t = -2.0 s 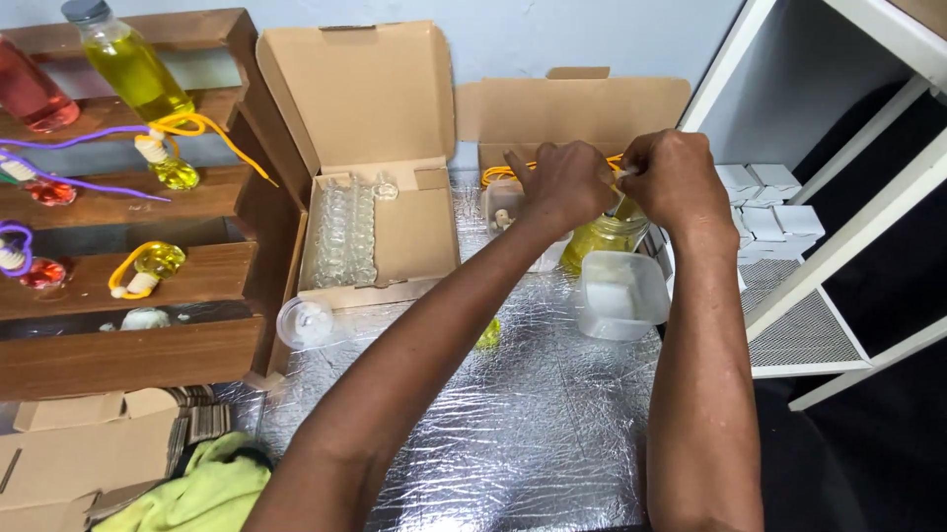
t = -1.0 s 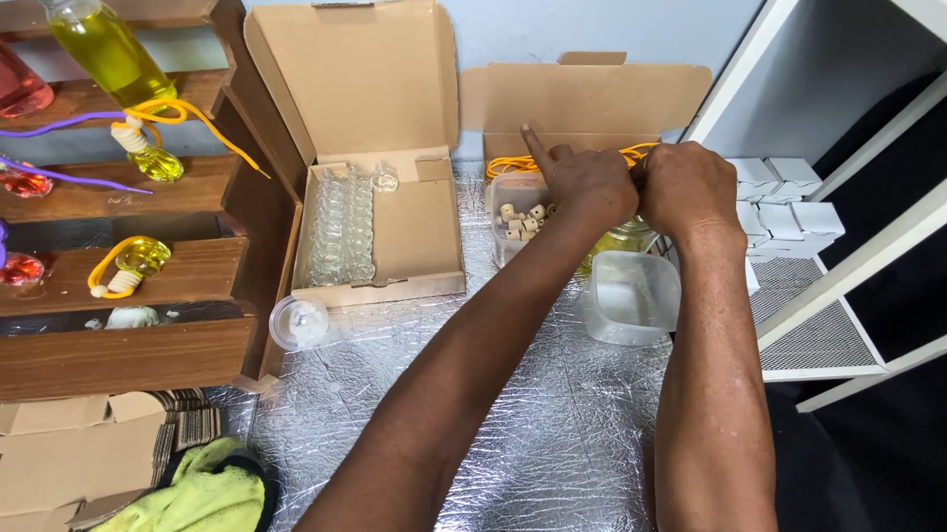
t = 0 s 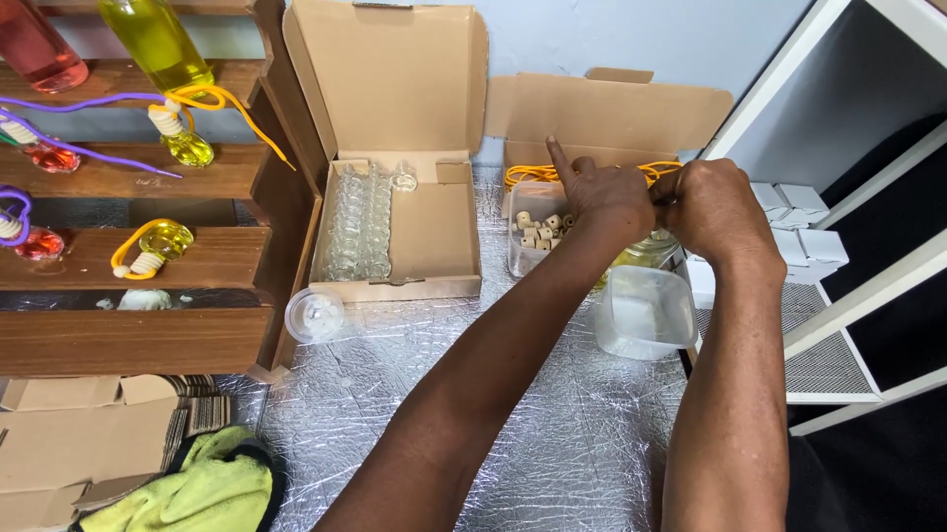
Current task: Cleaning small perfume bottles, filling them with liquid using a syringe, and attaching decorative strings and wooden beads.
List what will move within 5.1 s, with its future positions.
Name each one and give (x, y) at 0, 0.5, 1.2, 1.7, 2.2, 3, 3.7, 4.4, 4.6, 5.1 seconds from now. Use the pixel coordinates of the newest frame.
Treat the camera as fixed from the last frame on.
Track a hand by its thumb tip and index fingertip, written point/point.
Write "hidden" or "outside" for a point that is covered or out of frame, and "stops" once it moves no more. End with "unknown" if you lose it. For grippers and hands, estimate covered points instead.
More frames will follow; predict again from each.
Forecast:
clear plastic syringe: hidden hidden (670, 178) (684, 170) (656, 143) (532, 267) (538, 284) stops
left hand: (634, 200)/(626, 199) (637, 200)/(627, 199) (646, 168)/(628, 190) (674, 193)/(666, 188) (645, 171)/(623, 189) (501, 350)/(493, 328) (512, 355)/(507, 328) stops
right hand: (655, 220)/(653, 201) (657, 224)/(646, 201) (707, 163)/(689, 159) (725, 150)/(709, 145) (646, 154)/(663, 104) (533, 271)/(555, 215) (543, 277)/(571, 225) (535, 277)/(560, 229) stops

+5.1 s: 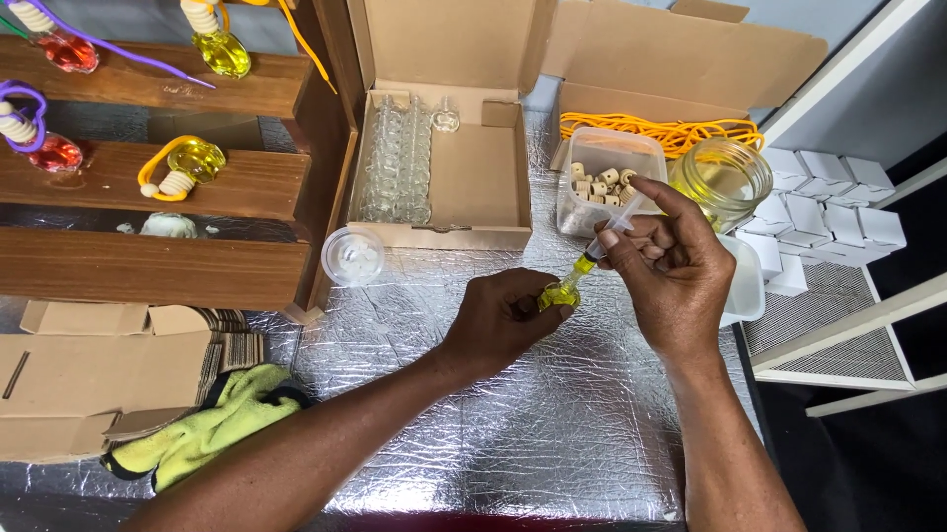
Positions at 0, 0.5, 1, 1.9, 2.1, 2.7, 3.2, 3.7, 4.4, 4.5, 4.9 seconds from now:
clear plastic syringe: (605, 241) (604, 243) (603, 245) (597, 249) (596, 249) (593, 251) (589, 247) (723, 205) (715, 252) (710, 259) hidden
small glass bottle of yellow perfume: (558, 297) (558, 295) (558, 296) (559, 298) (559, 298) (558, 294) (555, 291) (551, 286) (537, 284) stops
left hand: (569, 308)/(567, 292) (568, 307)/(569, 292) (565, 309)/(569, 293) (564, 310)/(568, 294) (564, 311)/(569, 294) (569, 308)/(570, 286) (563, 302)/(566, 282) (558, 300)/(559, 277) (539, 301)/(545, 278) (535, 301)/(542, 281) (536, 305)/(538, 269)
right hand: (608, 233)/(640, 179) (610, 236)/(638, 183) (612, 235)/(635, 186) (615, 235)/(631, 196) (614, 235)/(628, 196) (606, 237)/(620, 197) (604, 244)/(620, 202) (722, 197)/(763, 163) (720, 271)/(712, 228) (723, 266)/(711, 228) (616, 268)/(595, 252)

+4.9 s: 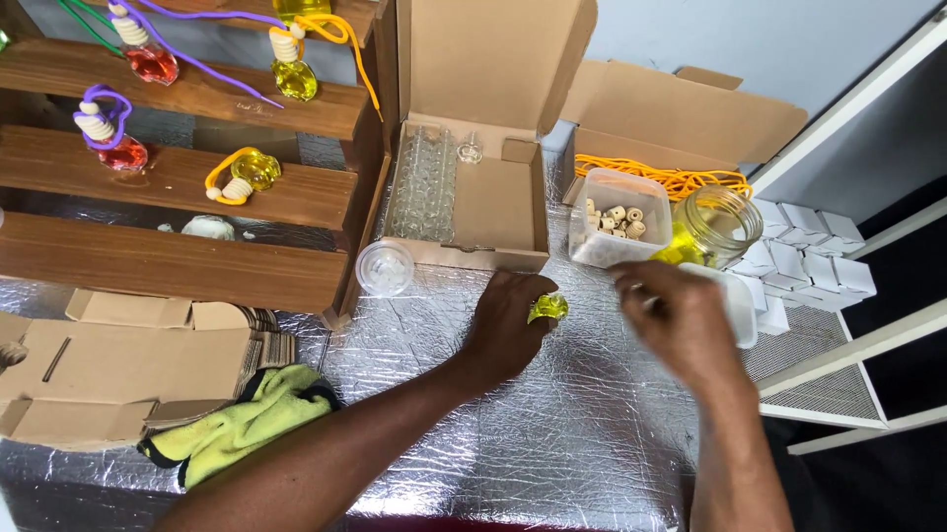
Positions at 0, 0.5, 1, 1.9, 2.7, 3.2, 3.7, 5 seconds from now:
tiny clear plastic stopper: hidden hidden hidden hidden hidden hidden (540, 269) (558, 292)
right hand: (630, 293)/(612, 278) (573, 326)/(566, 312) (575, 325)/(566, 307) (399, 269)/(393, 274) (388, 271)/(388, 280) (377, 263)/(360, 264) (552, 276)/(540, 261) (561, 297)/(560, 290)

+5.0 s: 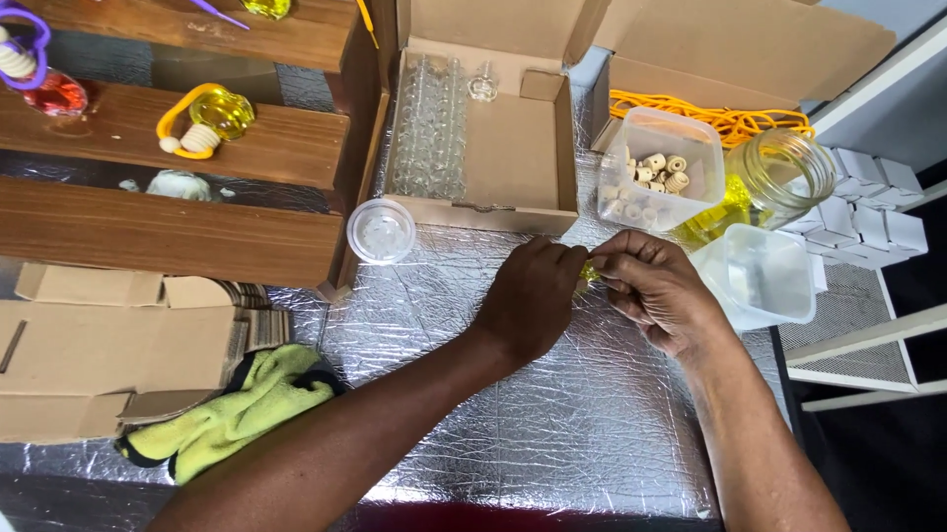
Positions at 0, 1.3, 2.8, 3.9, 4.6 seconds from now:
small glass bottle of yellow perfume: (586, 275) (619, 252) hidden hidden (594, 266)
green and black cloth: (234, 409) (234, 409) (603, 326) (587, 324) (569, 313)
left hand: (569, 282)/(582, 262) (505, 397)/(487, 314) (635, 271)/(611, 240) (608, 270)/(606, 250) (586, 227)/(567, 257)
right hand: (594, 264)/(592, 256) (598, 269)/(613, 241) (610, 270)/(605, 247) (586, 278)/(585, 247) (586, 286)/(599, 246)

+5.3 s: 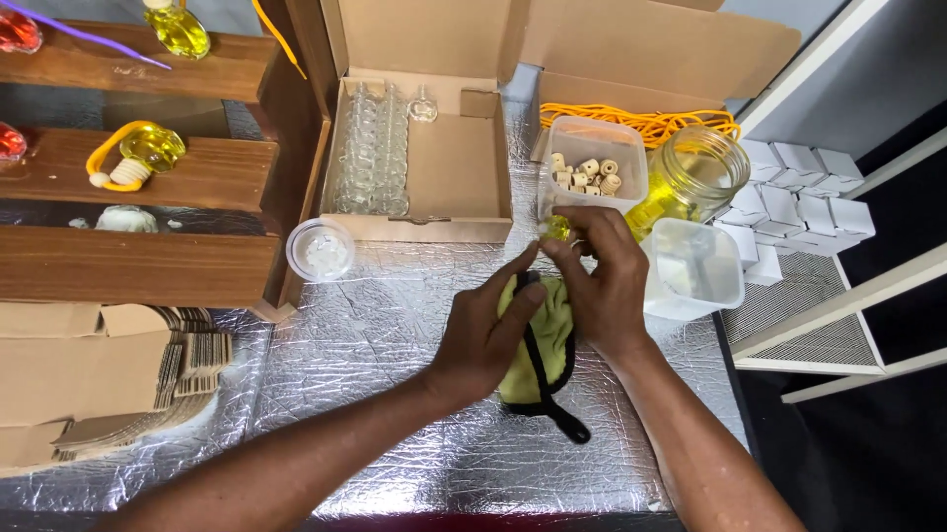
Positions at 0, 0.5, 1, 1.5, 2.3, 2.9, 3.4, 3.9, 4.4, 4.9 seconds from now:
small glass bottle of yellow perfume: (558, 231) (533, 248) (518, 254) (478, 217) (543, 295) (543, 290) (516, 260) (491, 232) (508, 239) (502, 234)
green and black cloth: (539, 343) (505, 315) (506, 321) (516, 287) (554, 319) (549, 323) (503, 323) (504, 333) (503, 335) (509, 327)
left hand: (532, 291)/(544, 261) (492, 245)/(498, 226) (522, 260)/(516, 236) (492, 218)/(485, 211) (544, 302)/(545, 275) (547, 293)/(550, 272) (516, 248)/(521, 224) (477, 225)/(505, 223) (498, 232)/(530, 236) (511, 250)/(522, 225)
right hand: (543, 237)/(556, 207) (564, 228)/(535, 218) (519, 274)/(520, 236) (548, 247)/(550, 249) (573, 224)/(559, 258) (615, 213)/(585, 236) (521, 264)/(527, 234) (506, 282)/(510, 263) (516, 280)/(519, 256) (522, 259)/(523, 240)

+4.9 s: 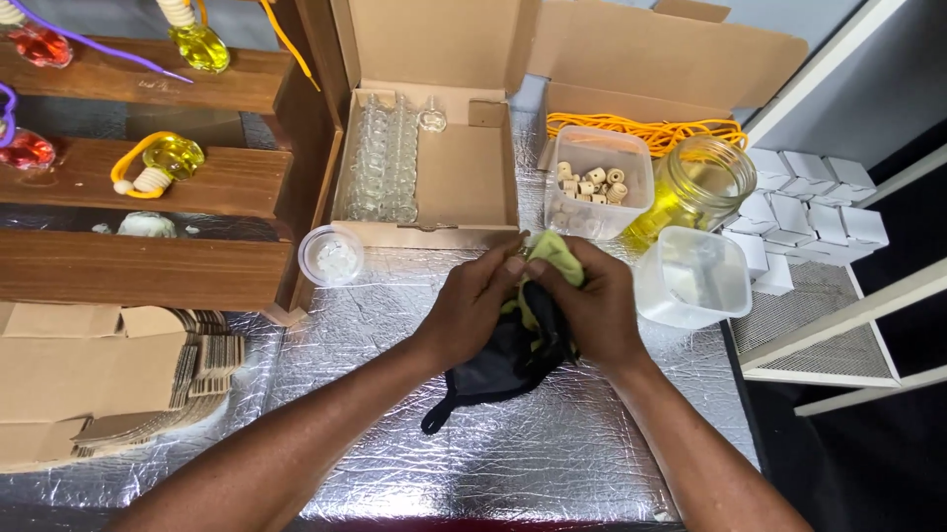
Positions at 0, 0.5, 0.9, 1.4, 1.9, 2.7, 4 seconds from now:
small glass bottle of yellow perfume: (508, 241) (502, 237) (498, 270) (500, 268) (502, 267) (508, 268) (480, 280)
green and black cloth: (515, 332) (514, 343) (495, 437) (427, 375) (255, 378) (286, 370) (286, 370)
left hand: (517, 256)/(528, 232) (507, 236)/(507, 220) (506, 272)/(500, 272) (508, 274)/(501, 257) (510, 273)/(495, 258) (520, 283)/(507, 250) (485, 241)/(474, 205)
right hand: (528, 265)/(530, 247) (521, 333)/(525, 283) (520, 426)/(488, 401) (418, 357)/(384, 336) (261, 420)/(206, 331) (590, 159)/(574, 160) (506, 191)/(505, 198)

